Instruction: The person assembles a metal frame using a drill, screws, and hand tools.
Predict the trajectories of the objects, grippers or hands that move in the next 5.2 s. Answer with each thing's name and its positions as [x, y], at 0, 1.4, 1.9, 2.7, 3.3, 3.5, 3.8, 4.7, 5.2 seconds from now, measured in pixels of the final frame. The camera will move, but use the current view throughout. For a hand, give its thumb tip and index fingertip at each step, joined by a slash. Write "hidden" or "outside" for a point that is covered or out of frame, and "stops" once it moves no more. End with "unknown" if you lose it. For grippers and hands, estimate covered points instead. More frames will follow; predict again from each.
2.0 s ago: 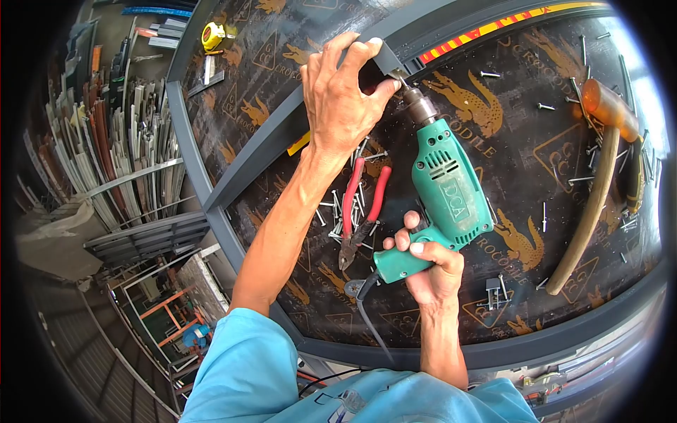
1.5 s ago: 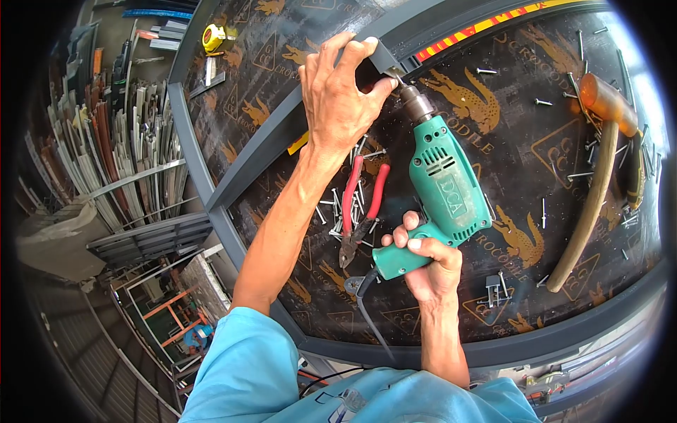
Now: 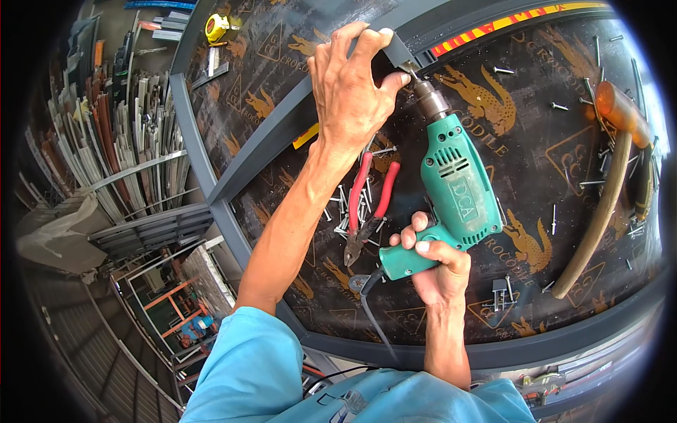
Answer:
green electric drill: [457, 192] [458, 195] [462, 197] [464, 202] [472, 235] [487, 260] [496, 255] [487, 254] [472, 247]
small grey metal bracket with screws: [399, 51] [399, 51] [402, 51] [402, 51] [404, 54] [406, 63] [393, 114] [363, 316] [413, 393]
left hand: [402, 81]/[384, 36] [404, 78]/[383, 34] [408, 77]/[382, 32] [409, 79]/[384, 32] [410, 78]/[384, 33] [417, 95]/[386, 43] [393, 132]/[365, 118] [353, 318]/[354, 307] [405, 397]/[400, 389]
right hand: [424, 249]/[428, 199] [425, 247]/[426, 198] [431, 243]/[430, 208] [427, 246]/[425, 212] [441, 286]/[444, 236] [451, 309]/[461, 257] [456, 305]/[467, 251] [456, 291]/[449, 267] [448, 275]/[443, 260]

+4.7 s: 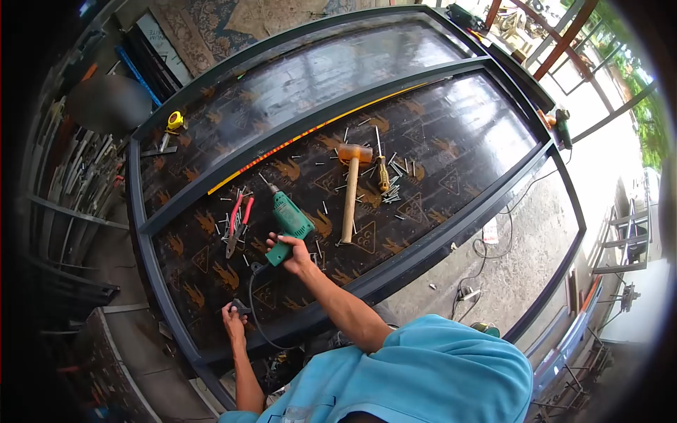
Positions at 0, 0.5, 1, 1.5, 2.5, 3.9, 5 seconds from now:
green electric drill: [290, 219] [281, 224] [280, 231] [261, 301] [326, 329] [320, 379] outside
small grey metal bracket with screws: [240, 308] [292, 359] [328, 383] hidden hidden hidden hidden
left hand: [233, 306]/[233, 302] [287, 365]/[280, 359] [318, 382]/[316, 379] [319, 370]/[324, 371] [349, 371]/[353, 373] [343, 412]/[345, 411] outside
right hand: [280, 238]/[276, 232] [277, 237]/[274, 235] [277, 233]/[271, 235] [286, 298]/[277, 293] [331, 333]/[327, 327] [327, 374]/[321, 375] outside

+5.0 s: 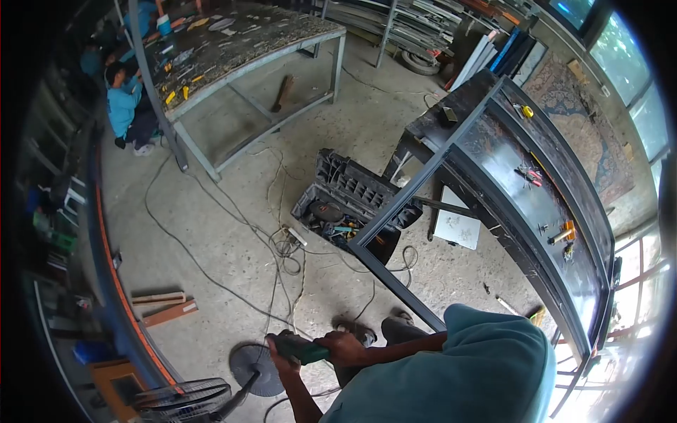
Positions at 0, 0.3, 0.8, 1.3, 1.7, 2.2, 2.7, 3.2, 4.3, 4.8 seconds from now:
green electric drill: [297, 348] [271, 294] [403, 114] [437, 130] stops
left hand: [263, 338]/[285, 330] [232, 275]/[252, 267] [400, 91]/[393, 101] [444, 119]/[427, 118] [450, 127]/[431, 118] [432, 113]/[430, 114] [432, 102]/[421, 102] [468, 156]/[449, 137] [557, 289]/[536, 287] [554, 263]/[549, 253]
right hand: [323, 355]/[317, 342] [293, 319]/[296, 293] [365, 155]/[398, 142] [443, 292]/[455, 290] [409, 292]/[418, 297] [391, 330]/[399, 337] [364, 357]/[371, 366] [350, 411]/[355, 415] [554, 369]/[550, 373] [578, 228]/[584, 218]

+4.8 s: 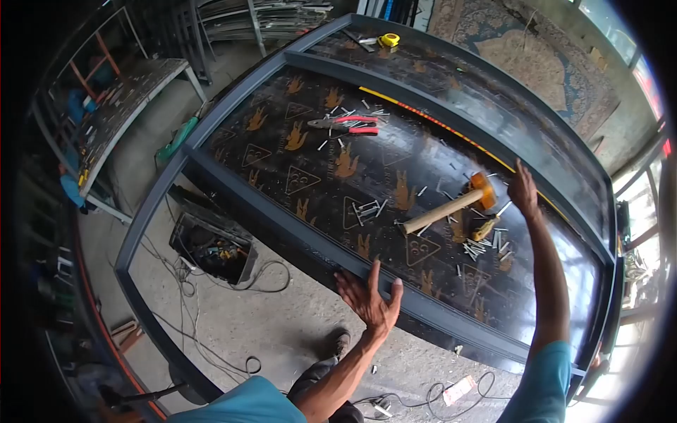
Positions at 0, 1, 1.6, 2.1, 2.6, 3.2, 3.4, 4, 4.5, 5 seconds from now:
large dark grey metal frame: [381, 254] [367, 249] [373, 276] [484, 171] hidden hidden hidden [112, 389] outside outside
left hand: [399, 281]/[375, 261] [390, 300]/[354, 278] [402, 336]/[350, 316] [476, 421]/[477, 393] unknown
right hand: [509, 182]/[517, 158] [525, 141]/[527, 138] [557, 156]/[553, 154] unknown

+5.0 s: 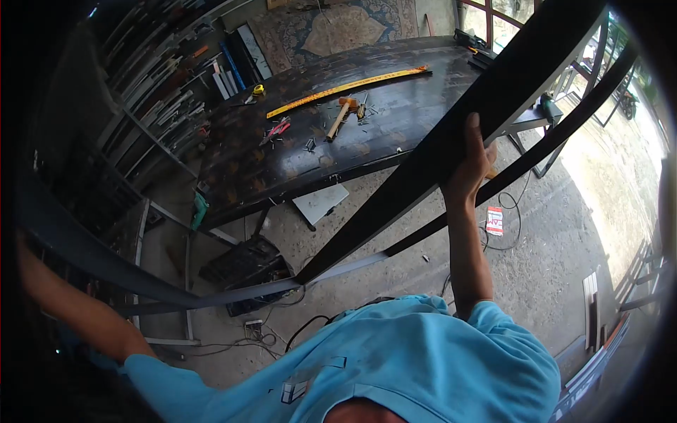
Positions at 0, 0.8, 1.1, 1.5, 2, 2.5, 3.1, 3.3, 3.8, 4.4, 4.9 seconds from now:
large dark grey metal frame: [391, 196] [283, 257] [300, 217] [381, 106] [282, 141] [314, 100] [332, 118] [334, 125] [338, 135] [345, 136] [359, 133]
right hand: [473, 116]/[461, 114] [429, 192]/[415, 186] [402, 180]/[400, 175] [395, 96]/[388, 96] [384, 93]/[381, 94] [375, 80]/[373, 83] [380, 102]/[378, 104] [383, 108]/[379, 110] [382, 116]/[378, 118] [381, 117]/[383, 124] [388, 121]/[397, 128]

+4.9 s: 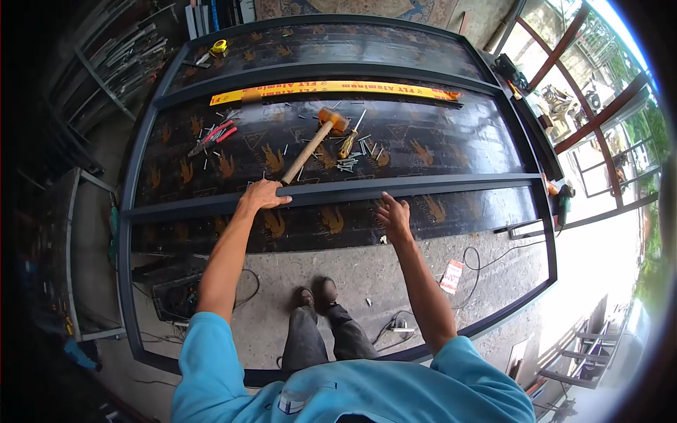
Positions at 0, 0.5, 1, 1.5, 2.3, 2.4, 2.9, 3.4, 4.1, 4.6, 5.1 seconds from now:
large dark grey metal frame: [333, 190] [325, 195] [286, 207] [298, 217] [355, 197] [358, 196] [379, 202] [362, 213] [324, 248] [325, 246] [297, 249]
left hand: [291, 202]/[280, 188] [280, 298]/[270, 277] [212, 368]/[219, 364] [231, 374]/[229, 371] [208, 355]/[214, 351] [219, 359]/[224, 353] [232, 362]/[233, 355] [235, 372]/[237, 363] [242, 391]/[246, 381] [260, 408]/[273, 392] [270, 388]/[280, 373]
right hand: [384, 195]/[392, 198] [361, 365]/[373, 354] [365, 358]/[379, 356] [374, 364]/[387, 359] [354, 358]/[362, 352] [359, 359]/[365, 349] [360, 366]/[371, 362] [358, 376]/[369, 371] [360, 389]/[372, 384] [375, 394]/[388, 388] [381, 377]/[393, 371]

